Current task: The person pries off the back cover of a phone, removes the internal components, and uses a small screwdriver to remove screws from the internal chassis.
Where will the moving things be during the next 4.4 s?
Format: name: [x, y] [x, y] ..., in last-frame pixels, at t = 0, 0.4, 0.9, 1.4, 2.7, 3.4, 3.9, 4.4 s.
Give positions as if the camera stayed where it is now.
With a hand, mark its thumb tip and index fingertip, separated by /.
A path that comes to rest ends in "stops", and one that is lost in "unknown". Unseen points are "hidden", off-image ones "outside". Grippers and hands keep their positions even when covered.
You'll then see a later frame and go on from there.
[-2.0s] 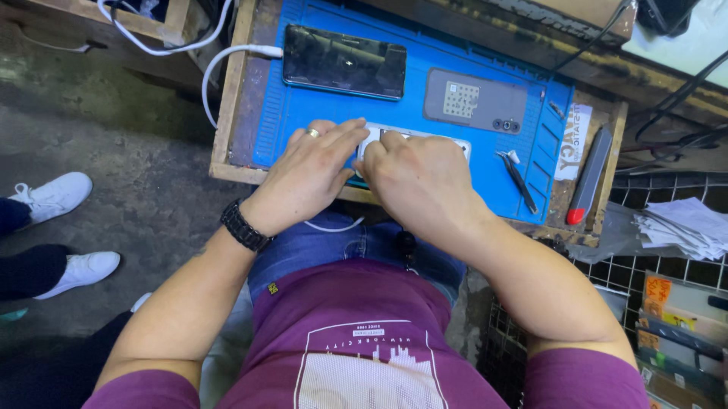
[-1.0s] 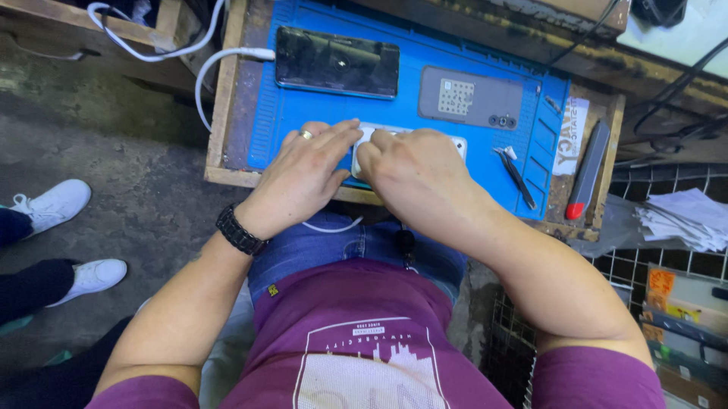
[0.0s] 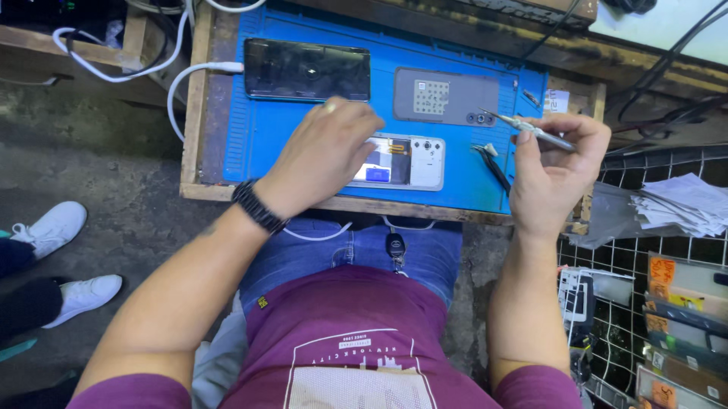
small silver screwdriver: [532, 131] [538, 153] [534, 150] [503, 146] [422, 163] [376, 168] [357, 175] hidden
left hand: [371, 150]/[376, 132] [429, 108]/[424, 113] [438, 97]/[430, 99] [424, 105]/[424, 90] [362, 165]/[366, 156] [332, 195]/[350, 165] [331, 195]/[345, 166] [341, 196]/[340, 136]
right hand: [523, 129]/[553, 129] [532, 154]/[561, 150] [529, 153]/[558, 149] [494, 146]/[535, 141] [406, 172]/[451, 149] [368, 176]/[379, 150] [355, 185]/[367, 175] [343, 170]/[375, 170]

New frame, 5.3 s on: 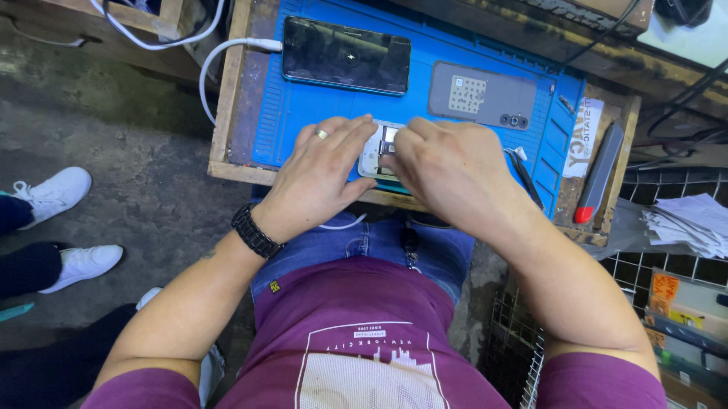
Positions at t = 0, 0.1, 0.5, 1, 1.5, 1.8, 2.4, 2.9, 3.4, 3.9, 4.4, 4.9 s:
small silver screwdriver: hidden hidden hidden hidden hidden hidden [419, 141] [561, 162] [571, 163] [574, 162] [585, 159] [575, 158]
left hand: [368, 186]/[372, 123] [368, 185]/[372, 123] [368, 185]/[373, 126] [367, 182]/[371, 121] [366, 183]/[372, 124] [366, 181]/[371, 124] [365, 183]/[371, 126] [401, 190]/[418, 129] [449, 137]/[458, 118] [498, 80]/[488, 87] [510, 103]/[502, 102] [497, 140]/[496, 148]
right hand: [387, 164]/[413, 160] [393, 165]/[402, 156] [382, 157]/[409, 159] [392, 165]/[400, 159] [389, 171]/[405, 162] [392, 170]/[412, 165] [418, 155]/[435, 145] [547, 160]/[606, 145] [559, 160]/[612, 149] [562, 163]/[617, 151] [577, 157]/[637, 146] [565, 160]/[629, 147]

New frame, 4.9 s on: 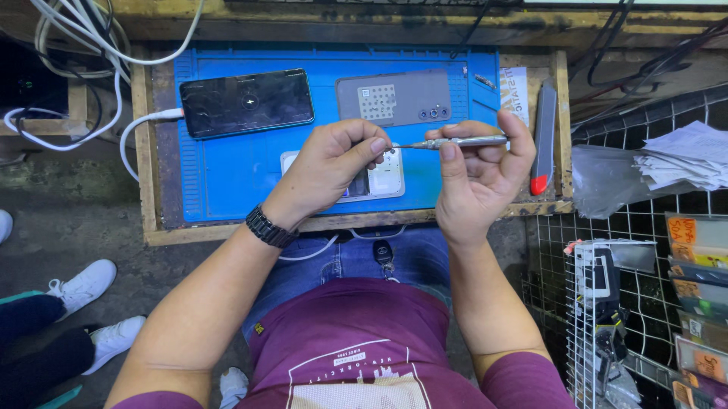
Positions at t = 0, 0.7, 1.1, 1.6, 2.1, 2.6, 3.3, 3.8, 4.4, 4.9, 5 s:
small silver screwdriver: [455, 142] [423, 132] [396, 131] [381, 136] [377, 141] [373, 145] hidden hidden hidden hidden hidden
left hand: [383, 143]/[391, 149] [379, 150]/[379, 146] [349, 156]/[371, 145] [350, 161]/[366, 145] [344, 206]/[343, 144] [342, 209]/[339, 150] stops
right hand: [446, 146]/[502, 118] [411, 141]/[443, 109] [388, 137]/[402, 107] [379, 145]/[381, 126] [356, 143]/[376, 133] [376, 137]/[404, 138] [369, 140]/[403, 136] [377, 149]/[379, 146] [368, 144]/[389, 130] [360, 148]/[378, 134] [358, 142]/[383, 133]

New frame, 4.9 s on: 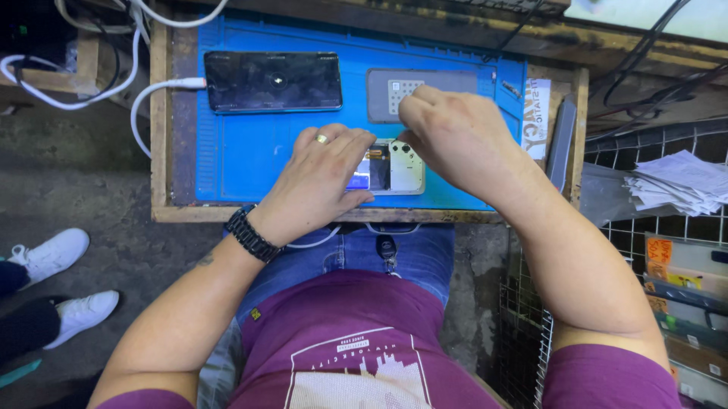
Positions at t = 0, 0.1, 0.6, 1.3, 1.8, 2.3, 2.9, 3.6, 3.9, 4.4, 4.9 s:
small silver screwdriver: hidden hidden hidden hidden hidden [454, 108] [525, 186] [536, 179] [530, 176] [460, 85] [487, 86]
left hand: [368, 199]/[373, 137] [369, 198]/[374, 138] [368, 198]/[373, 136] [367, 199]/[373, 142] [367, 196]/[370, 136] [367, 200]/[379, 142] [397, 182]/[408, 146] [477, 360]/[528, 341] [421, 155]/[428, 135] [367, 167]/[364, 149] [389, 103]/[385, 110]
right hand: [401, 139]/[421, 127] [395, 133]/[424, 126] [401, 138]/[418, 128] [396, 136]/[424, 130] [402, 137]/[413, 119] [453, 116]/[464, 104] [521, 184]/[555, 176] [522, 183]/[546, 170] [523, 176]/[558, 160] [445, 96]/[491, 58] [472, 89]/[526, 54]

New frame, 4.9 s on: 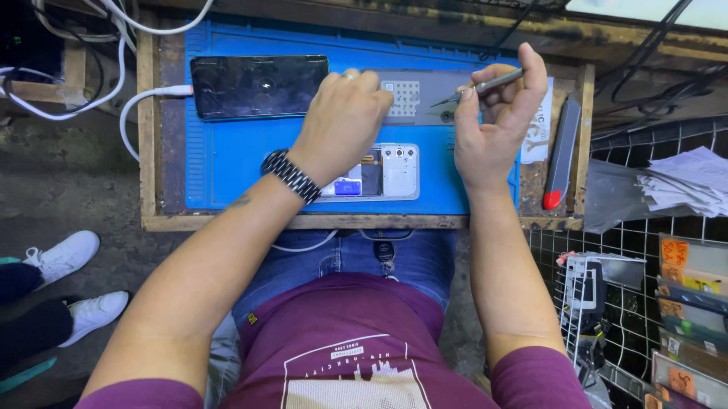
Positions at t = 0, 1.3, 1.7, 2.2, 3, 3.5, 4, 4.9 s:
small silver screwdriver: [482, 87] [482, 122] [484, 135] [486, 134] [442, 131] hidden hidden hidden
left hand: [381, 106]/[378, 113] [405, 145]/[401, 133] [412, 150]/[413, 139] [417, 151]/[419, 142] [394, 154]/[420, 132] [400, 174]/[411, 138] [365, 206]/[372, 146] [376, 212]/[392, 152]
right hand: [467, 91]/[522, 54] [464, 127]/[530, 93] [467, 138]/[538, 106] [465, 138]/[539, 106] [428, 140]/[459, 108] [419, 140]/[447, 136] [416, 143]/[444, 138] [417, 141]/[432, 134]

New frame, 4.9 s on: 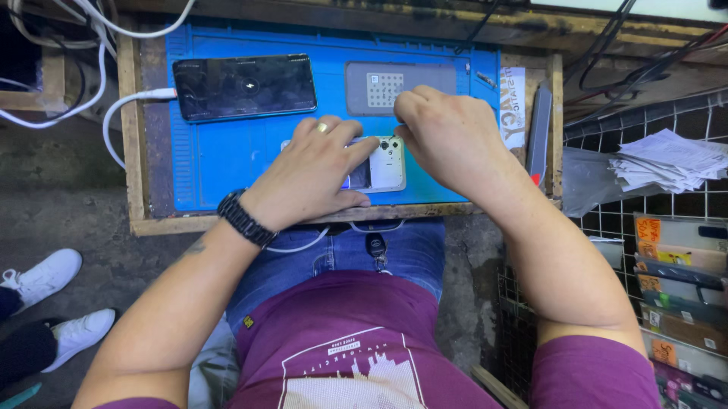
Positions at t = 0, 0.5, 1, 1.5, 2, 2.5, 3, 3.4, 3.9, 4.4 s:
left hand: [365, 204]/[376, 144] [386, 189]/[382, 146] [382, 166]/[365, 145] [383, 141]/[377, 145] [386, 138]/[378, 144] [381, 123]/[374, 124] [366, 156]/[355, 144] [361, 188]/[360, 147] [363, 199]/[364, 141] [356, 199]/[364, 132]
right hand: [399, 131]/[413, 123] [408, 130]/[420, 122] [406, 131]/[418, 120] [408, 132]/[423, 121] [409, 129]/[423, 118] [410, 131]/[424, 120] [396, 129]/[414, 117] [392, 134]/[412, 120] [402, 134]/[418, 122] [472, 118]/[478, 98]

